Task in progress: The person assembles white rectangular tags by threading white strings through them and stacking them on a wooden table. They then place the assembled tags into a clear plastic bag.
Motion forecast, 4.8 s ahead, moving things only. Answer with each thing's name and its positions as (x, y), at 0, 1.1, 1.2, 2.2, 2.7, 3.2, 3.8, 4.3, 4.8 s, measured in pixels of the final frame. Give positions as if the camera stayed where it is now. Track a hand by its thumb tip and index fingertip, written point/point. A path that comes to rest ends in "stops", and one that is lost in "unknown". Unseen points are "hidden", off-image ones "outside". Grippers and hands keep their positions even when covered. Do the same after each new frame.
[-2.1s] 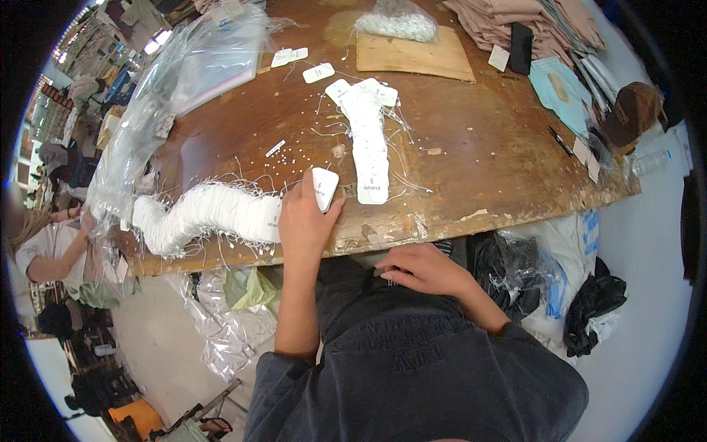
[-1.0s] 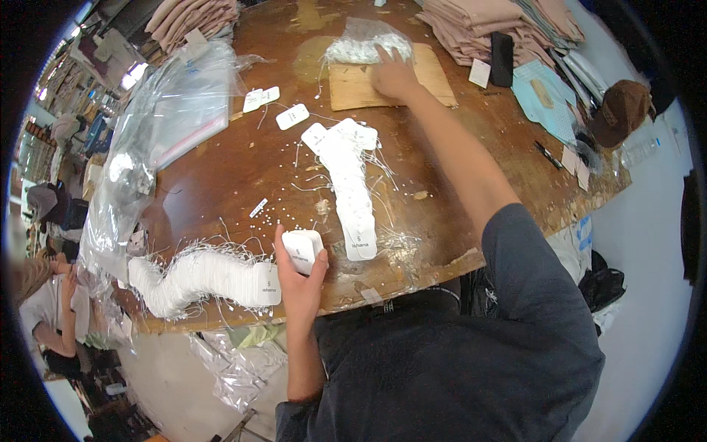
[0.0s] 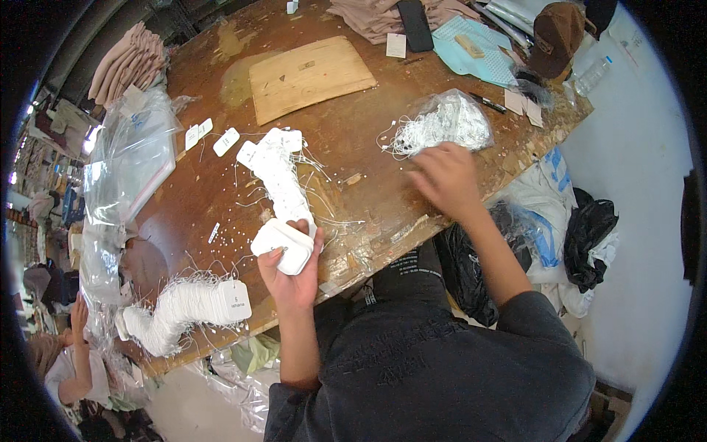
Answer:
stack of white tags: (282, 245) (290, 271) (291, 267) (293, 263) (294, 265) (302, 269) (321, 286) (269, 262) (280, 271)
clear bag of white strings: (444, 125) (427, 133) stops
single white tag: hidden hidden hidden (310, 242) (311, 243) (315, 253) (326, 257) (310, 251) (309, 246)
left hand: (275, 254)/(277, 219) (304, 272)/(305, 243) (304, 268)/(303, 238) (315, 255)/(300, 238) (317, 255)/(301, 240) (321, 260)/(308, 247) (330, 276)/(319, 260) (285, 249)/(270, 239) (284, 261)/(275, 242)
right hand: (420, 173)/(423, 161) (369, 223)/(372, 228) (375, 212)/(379, 220) (322, 240)/(324, 236) (319, 237)/(323, 234) (322, 238)/(324, 237) (338, 201)/(344, 211) (321, 263)/(316, 249) (386, 152)/(386, 148)

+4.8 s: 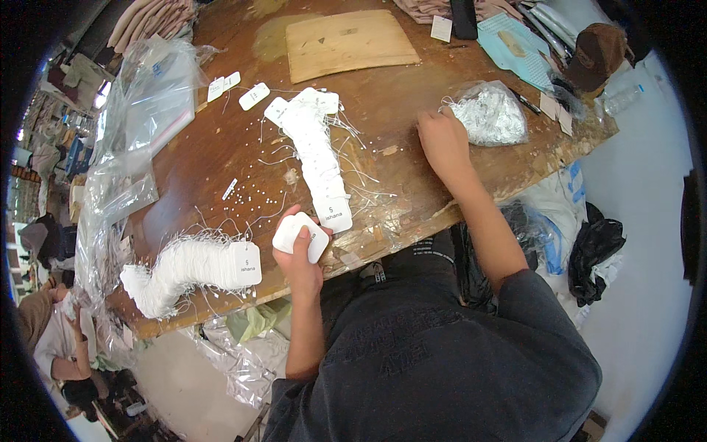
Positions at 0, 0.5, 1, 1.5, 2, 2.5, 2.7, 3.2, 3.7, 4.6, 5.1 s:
stack of white tags: (298, 236) (301, 238) (305, 237) (299, 245) (327, 235) (315, 236) (316, 238) (352, 241) (300, 228) (315, 244) (317, 237)
clear bag of white strings: (488, 115) (488, 115) (488, 115) (488, 115) (488, 115) (488, 115) (488, 115) (488, 115) (488, 115) (471, 127) (457, 136)
left hand: (305, 226)/(297, 206) (309, 229)/(299, 208) (305, 231)/(306, 209) (296, 243)/(308, 213) (334, 230)/(331, 208) (342, 227)/(329, 211) (342, 228)/(330, 216) (347, 235)/(345, 219) (327, 219)/(313, 212) (333, 238)/(323, 222) (324, 232)/(317, 212)
right hand: (422, 130)/(423, 125) (425, 127)/(424, 119) (351, 213)/(345, 206) (342, 228)/(345, 221) (374, 202)/(381, 207) (352, 211)/(353, 207) (349, 212)/(350, 207) (352, 210)/(349, 216) (399, 166)/(406, 160) (385, 195)/(379, 188) (478, 107)/(481, 106)

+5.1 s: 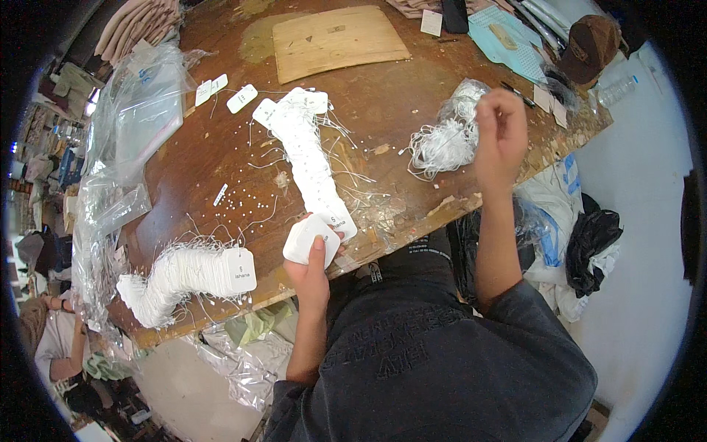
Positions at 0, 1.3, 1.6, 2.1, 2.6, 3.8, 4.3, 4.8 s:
stack of white tags: (310, 241) (302, 243) (308, 249) (356, 261) (298, 238) (302, 244) (304, 244) (316, 246)
single white tag: hidden (319, 231) (325, 236) (337, 229) (344, 230) (337, 230) (337, 231) (337, 223)
left hand: (317, 235)/(310, 215) (330, 230)/(318, 218) (335, 237)/(323, 227) (345, 248)/(344, 234) (320, 224)/(309, 217) (321, 232)/(302, 213) (323, 231)/(299, 210) (336, 236)/(326, 221)
right hand: (472, 102)/(474, 102) (337, 219)/(338, 215) (338, 219)/(338, 217) (346, 212)/(347, 217) (351, 243)/(344, 217) (351, 238)/(346, 210) (351, 236)/(346, 209) (348, 240)/(335, 210)

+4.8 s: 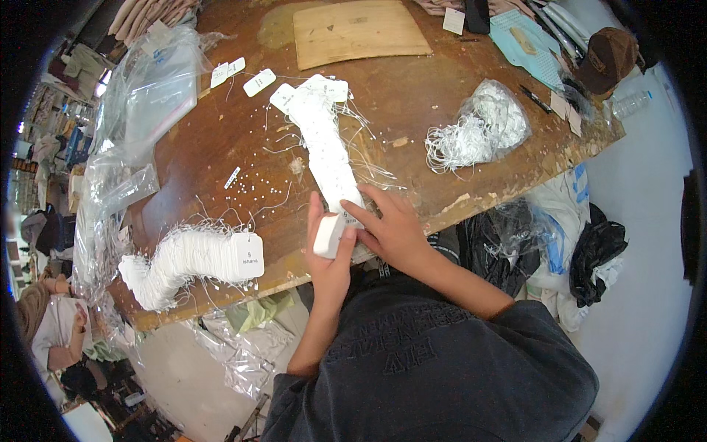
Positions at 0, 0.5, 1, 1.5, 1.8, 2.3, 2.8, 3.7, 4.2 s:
stack of white tags: (328, 235) (324, 198) (315, 172) (302, 216) (315, 221) (325, 228) (310, 219) (338, 213) (328, 218)
fanned row of strung white tags: (324, 144) (318, 126) (315, 112) (319, 121) stops
single white tag: (351, 213) (345, 199) (339, 184) (333, 169) stops
white string: hidden hidden hidden hidden hidden (349, 208) (375, 188) (370, 200) hidden
left hand: (349, 227)/(339, 210) (345, 193)/(312, 167) (338, 167)/(308, 146) (320, 205)/(313, 191) (335, 213)/(329, 202) (350, 224)/(344, 207) (332, 214)/(328, 198) (348, 208)/(346, 190) (355, 210)/(347, 198)
right hand: (360, 231)/(350, 200) (349, 200)/(336, 172) (344, 179)/(328, 150) (440, 159)/(450, 146) (431, 161)/(438, 159) (353, 214)/(361, 218) (382, 186)/(373, 197) (376, 193)/(375, 194) (363, 194)/(366, 191)

